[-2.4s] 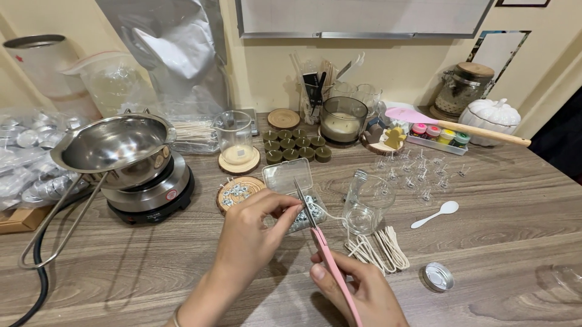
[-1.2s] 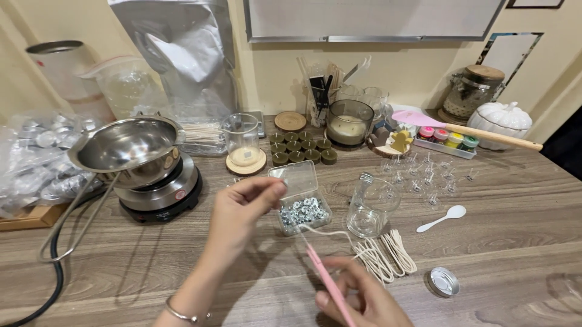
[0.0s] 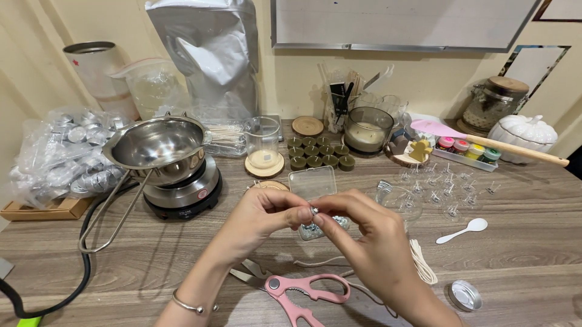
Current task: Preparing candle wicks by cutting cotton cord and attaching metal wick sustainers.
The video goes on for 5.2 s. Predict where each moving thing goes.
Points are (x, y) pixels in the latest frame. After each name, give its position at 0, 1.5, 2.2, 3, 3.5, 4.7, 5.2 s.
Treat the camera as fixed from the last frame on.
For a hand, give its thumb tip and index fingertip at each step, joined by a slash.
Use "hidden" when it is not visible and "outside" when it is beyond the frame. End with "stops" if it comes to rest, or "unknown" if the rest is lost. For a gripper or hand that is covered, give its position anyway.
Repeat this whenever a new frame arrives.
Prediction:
long white cotton cord: (344, 271) (344, 271) (344, 271) (393, 301) (400, 301) (389, 292) (372, 279)
short wick with metal sustainer: (313, 212) (263, 162) (262, 172) hidden hidden hidden hidden
left hand: (306, 214)/(310, 216) (264, 162)/(261, 159) (265, 160)/(259, 159) (314, 223)/(312, 219) (321, 222)/(320, 218) (312, 210)/(316, 202) (311, 208)/(319, 197)
right hand: (318, 221)/(316, 205) (332, 213)/(325, 198) (330, 214)/(325, 206) (353, 221)/(352, 220) (358, 211)/(354, 209) (340, 216)/(336, 211) (337, 213)/(337, 203)

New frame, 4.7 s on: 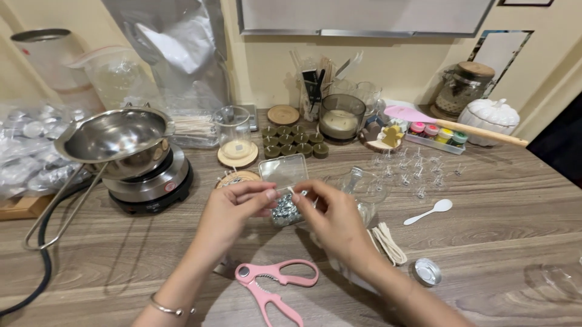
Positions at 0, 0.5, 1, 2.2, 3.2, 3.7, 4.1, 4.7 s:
long white cotton cord: (342, 268) (320, 256) (328, 260) (309, 240) (308, 249) (307, 248) (310, 248) (314, 251)
small metal wick sustainer: (277, 193) (276, 188) (281, 195) (275, 246) stops
left hand: (271, 195)/(276, 187) (268, 192)/(277, 181) (272, 197)/(282, 188) (277, 207)/(274, 197) (276, 210)/(273, 199) (276, 207)/(273, 199) (277, 210)/(276, 199) (276, 210)/(276, 191)

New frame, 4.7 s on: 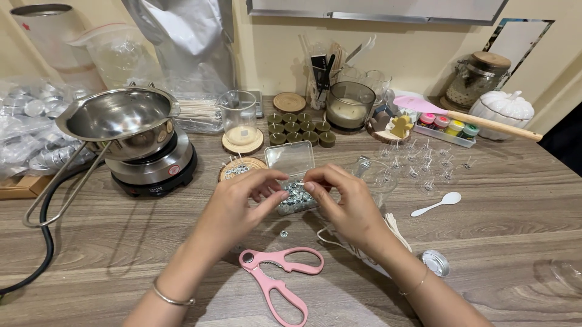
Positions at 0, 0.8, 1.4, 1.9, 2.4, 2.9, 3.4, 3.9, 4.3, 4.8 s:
long white cotton cord: (325, 239) (332, 246) (332, 247) (332, 245) (332, 244) (305, 185) (303, 186) (301, 186) (316, 185) (306, 188)
small metal wick sustainer: (283, 234) (283, 234) (283, 234) (284, 185) (282, 179) (291, 185) stops
left hand: (285, 197)/(285, 178) (290, 196)/(287, 184) (283, 235)/(283, 230) (280, 193)/(284, 189) (276, 182)/(288, 183) (282, 187)/(293, 186) (284, 189)/(292, 186) (289, 191)/(294, 184) (291, 193)/(293, 186) (292, 194)/(296, 177)

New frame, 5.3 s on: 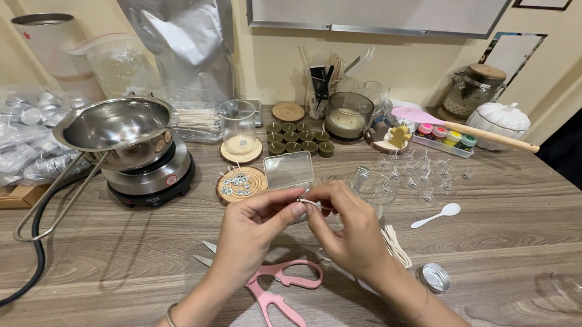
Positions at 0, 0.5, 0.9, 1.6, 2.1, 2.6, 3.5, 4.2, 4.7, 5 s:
long white cotton cord: (311, 203) (325, 198) (311, 202) (310, 207) (348, 278) (362, 292) (363, 286) (355, 292) (352, 290) (347, 288)
small metal wick sustainer: (300, 200) (304, 200) (302, 199) (303, 203) (302, 202) (302, 203) (302, 199) (299, 206) (297, 209) (299, 212)
left hand: (296, 208)/(300, 191) (295, 208)/(303, 192) (294, 207)/(305, 192) (297, 213)/(302, 198) (298, 211)/(303, 197) (297, 213)/(303, 199) (297, 207)/(302, 194) (295, 211)/(292, 206) (294, 213)/(293, 212) (297, 214)/(295, 212)
right hand: (309, 206)/(311, 195) (320, 203)/(321, 190) (316, 204)/(320, 198) (310, 204)/(313, 197) (312, 205)/(311, 201) (308, 204)/(303, 212) (310, 202)/(302, 198) (305, 215)/(295, 194) (306, 217)/(300, 202) (304, 216)/(300, 202)

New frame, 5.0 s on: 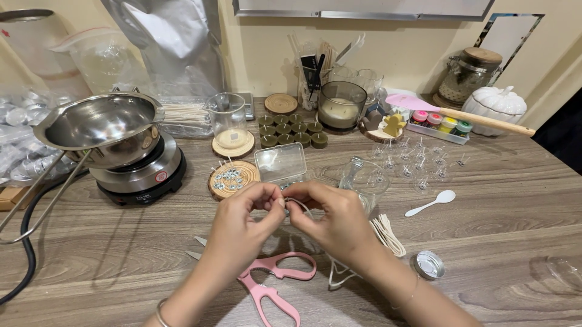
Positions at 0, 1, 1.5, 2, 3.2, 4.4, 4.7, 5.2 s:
long white cotton cord: (334, 277) (328, 270) (329, 270) (328, 257) (337, 264) (285, 193) (290, 194) (327, 257)
small metal wick sustainer: (285, 203) (291, 186) (290, 192) (287, 192) (286, 192) (281, 192) (284, 193) (285, 201)
left hand: (282, 206)/(281, 204) (272, 189)/(281, 188) (281, 197)/(283, 187) (278, 195)/(281, 190) (278, 197)/(282, 186) (280, 201)/(281, 186) (280, 204)/(282, 191) (283, 210)/(285, 199)
right hand: (289, 207)/(285, 194) (299, 195)/(298, 179) (292, 199)/(290, 157) (294, 198)/(294, 188) (291, 200)/(289, 189) (296, 199)/(293, 186) (296, 196)/(291, 190) (296, 198)/(291, 205)

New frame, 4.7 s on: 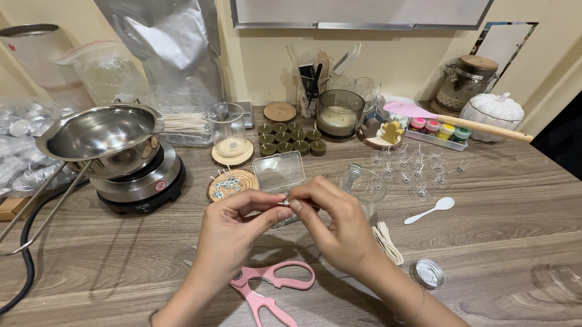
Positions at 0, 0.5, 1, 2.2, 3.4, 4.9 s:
long white cotton cord: (291, 203) (329, 266) (315, 254) (305, 258) (298, 262) (296, 252)
right hand: (297, 205)/(292, 198) (297, 206)/(293, 214) (293, 210)/(294, 198) (294, 210)/(290, 201) (290, 217)/(290, 203) (292, 208)/(295, 185)

